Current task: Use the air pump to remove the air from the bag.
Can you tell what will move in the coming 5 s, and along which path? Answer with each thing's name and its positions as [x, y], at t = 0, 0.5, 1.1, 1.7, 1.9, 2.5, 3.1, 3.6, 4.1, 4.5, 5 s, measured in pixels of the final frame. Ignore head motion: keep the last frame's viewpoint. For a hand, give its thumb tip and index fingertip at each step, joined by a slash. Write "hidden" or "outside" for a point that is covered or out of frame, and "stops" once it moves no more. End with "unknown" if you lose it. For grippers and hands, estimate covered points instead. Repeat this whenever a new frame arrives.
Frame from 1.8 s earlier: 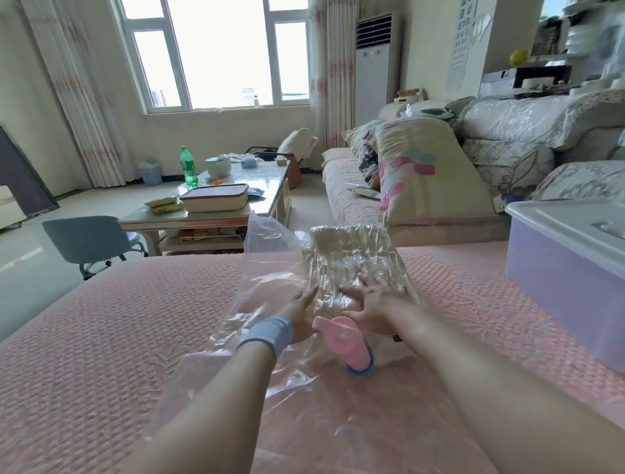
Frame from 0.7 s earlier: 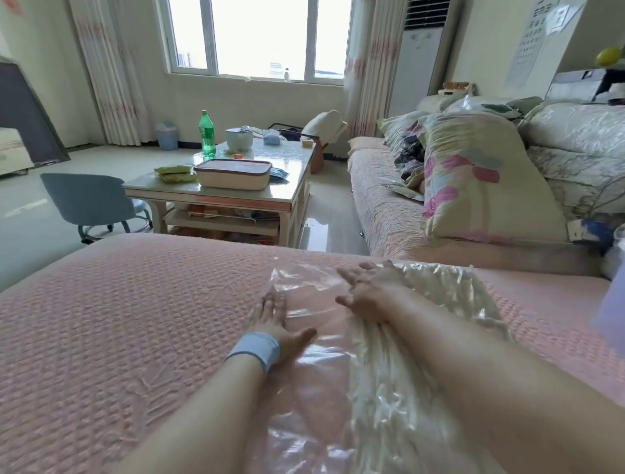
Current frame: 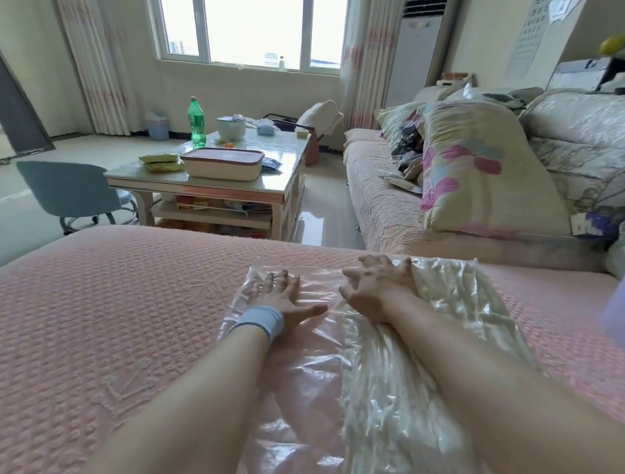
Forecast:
clear vacuum bag with cream fabric inside: [356, 396] [392, 407] [403, 412] [427, 469] outside outside outside outside outside outside outside
left hand: [325, 305]/[296, 274] [370, 263]/[366, 233] [418, 295]/[386, 267] [440, 373]/[394, 313] [432, 375]/[390, 330] [420, 439]/[374, 365] outside outside outside outside outside
right hand: [340, 283]/[343, 270] [426, 258]/[420, 228] [450, 298]/[473, 273] [477, 378]/[487, 328] [485, 392]/[493, 338] [502, 459]/[510, 370] outside outside outside outside outside

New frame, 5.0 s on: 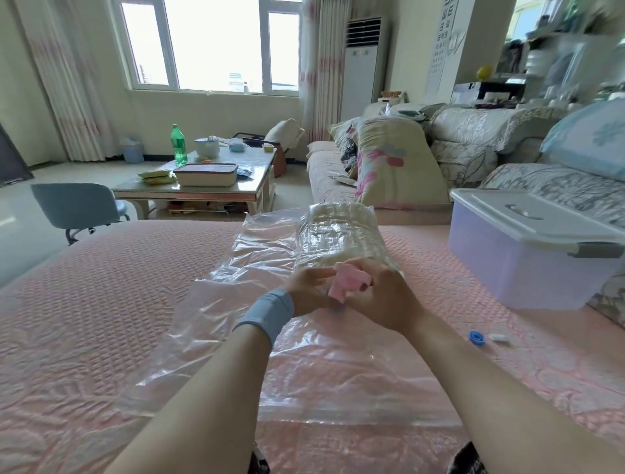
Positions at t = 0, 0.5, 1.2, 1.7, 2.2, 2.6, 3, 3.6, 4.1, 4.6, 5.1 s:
pink hand air pump: [347, 282] [354, 271] [355, 266] [355, 268] [355, 268] [352, 266] [348, 266] [351, 265] [349, 265] stops
left hand: [337, 307]/[341, 276] [372, 283]/[367, 264] [368, 285]/[361, 257] [367, 283]/[360, 261] [366, 284]/[361, 258] [366, 283]/[356, 255] [360, 279]/[356, 261] [365, 280]/[355, 254] [362, 281]/[354, 255] [362, 281]/[354, 257] [355, 284]/[350, 264]
right hand: [345, 292]/[341, 263] [357, 250]/[360, 246] [379, 209]/[367, 190] [378, 218]/[361, 204] [377, 223]/[360, 205] [378, 204]/[360, 190] [363, 239]/[343, 224] [372, 203]/[355, 189] [364, 212]/[350, 199] [362, 214]/[349, 208] [351, 228]/[339, 222]

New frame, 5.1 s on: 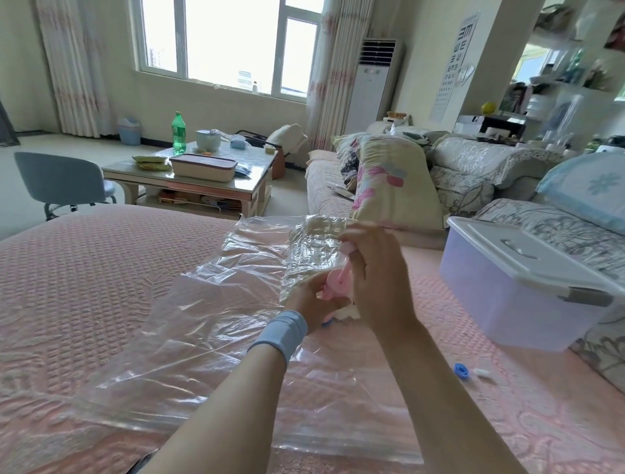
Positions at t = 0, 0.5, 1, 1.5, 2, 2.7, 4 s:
pink hand air pump: [338, 282] [337, 283] [335, 284] [336, 285] [333, 291] [342, 291] [324, 278]
left hand: [347, 302]/[345, 280] [347, 302]/[343, 286] [346, 301]/[344, 286] [349, 301]/[347, 286] [346, 305]/[345, 288] [356, 282]/[358, 277] [320, 252]/[333, 250]
right hand: [354, 246]/[341, 237] [351, 252]/[338, 246] [346, 266]/[335, 259] [344, 273]/[335, 267] [342, 279]/[332, 274] [323, 304]/[327, 284] [304, 286]/[316, 268]

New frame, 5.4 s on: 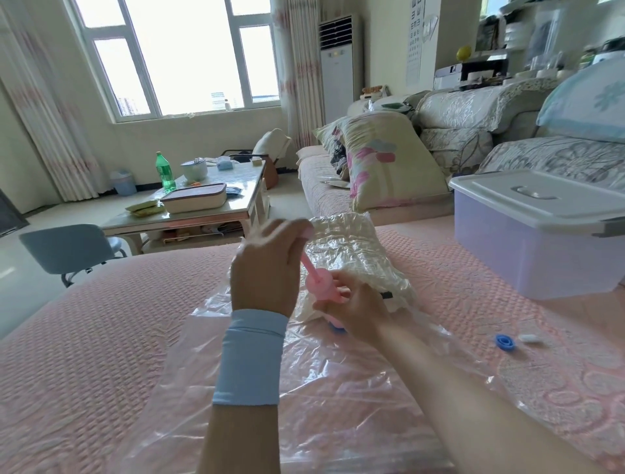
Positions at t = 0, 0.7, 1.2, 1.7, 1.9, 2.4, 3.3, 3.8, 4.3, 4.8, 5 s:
left hand: [305, 227]/[311, 231] [287, 213]/[294, 207] [292, 220]/[296, 220] [298, 232]/[302, 238] [272, 213]/[283, 208] [278, 204]/[285, 205] [323, 273]/[332, 274] [327, 271]/[336, 270] [320, 238]/[329, 236] [296, 199]/[305, 195] [320, 269]/[332, 265]
right hand: [313, 304]/[321, 277] [307, 307]/[322, 283] [307, 306]/[320, 286] [308, 307]/[320, 286] [308, 307]/[320, 287] [310, 306]/[323, 287] stops

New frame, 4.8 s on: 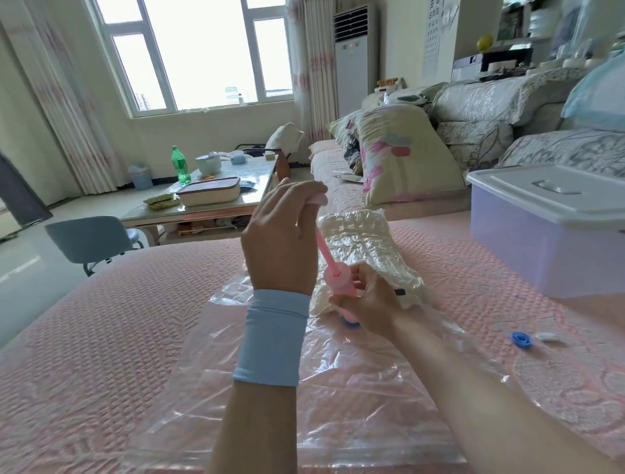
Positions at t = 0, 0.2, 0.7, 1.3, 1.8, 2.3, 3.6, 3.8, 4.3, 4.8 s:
pink hand air pump: [339, 278] [345, 285] [340, 280] [337, 278] [339, 274] [334, 278] [364, 279] [365, 273] [363, 277] [378, 284]
left hand: [312, 190]/[321, 186] [334, 261]/[346, 258] [324, 226]/[336, 224] [315, 206]/[323, 199] [300, 174]/[309, 176] [323, 228]/[326, 235] [387, 290]/[381, 264] [387, 292]/[371, 258] [387, 292]/[370, 263] [399, 293]/[386, 274]
right hand: [330, 298]/[342, 280] [326, 298]/[339, 280] [328, 299]/[340, 278] [329, 299]/[341, 277] [329, 297]/[341, 277] [326, 299]/[338, 278] [366, 259]/[372, 263] [378, 214]/[375, 220] [375, 241]/[361, 240] [385, 278]/[375, 282]

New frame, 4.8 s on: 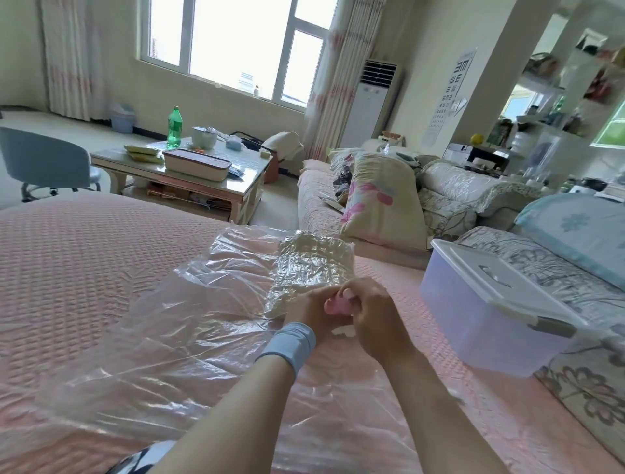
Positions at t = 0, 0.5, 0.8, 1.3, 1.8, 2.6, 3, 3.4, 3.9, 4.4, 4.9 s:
pink hand air pump: [340, 304] [367, 312] [377, 317] [375, 322] [370, 328] [375, 318] [372, 321] [380, 322] [376, 326] [379, 324] [385, 324]
left hand: [354, 317]/[348, 298] [380, 334]/[376, 310] [382, 339]/[379, 304] [388, 342]/[383, 308] [385, 343]/[381, 315] [383, 341]/[377, 310] [378, 342]/[375, 314] [376, 345]/[374, 311] [391, 347]/[383, 317] [387, 341]/[379, 311] [386, 344]/[379, 317]
right hand: [348, 300]/[339, 301] [386, 293]/[371, 287] [415, 274]/[400, 270] [389, 310]/[380, 310] [387, 321]/[375, 320] [396, 299]/[383, 290] [393, 300]/[379, 291] [445, 263]/[432, 257] [393, 315]/[383, 309] [403, 297]/[392, 287] [454, 264]/[441, 258]

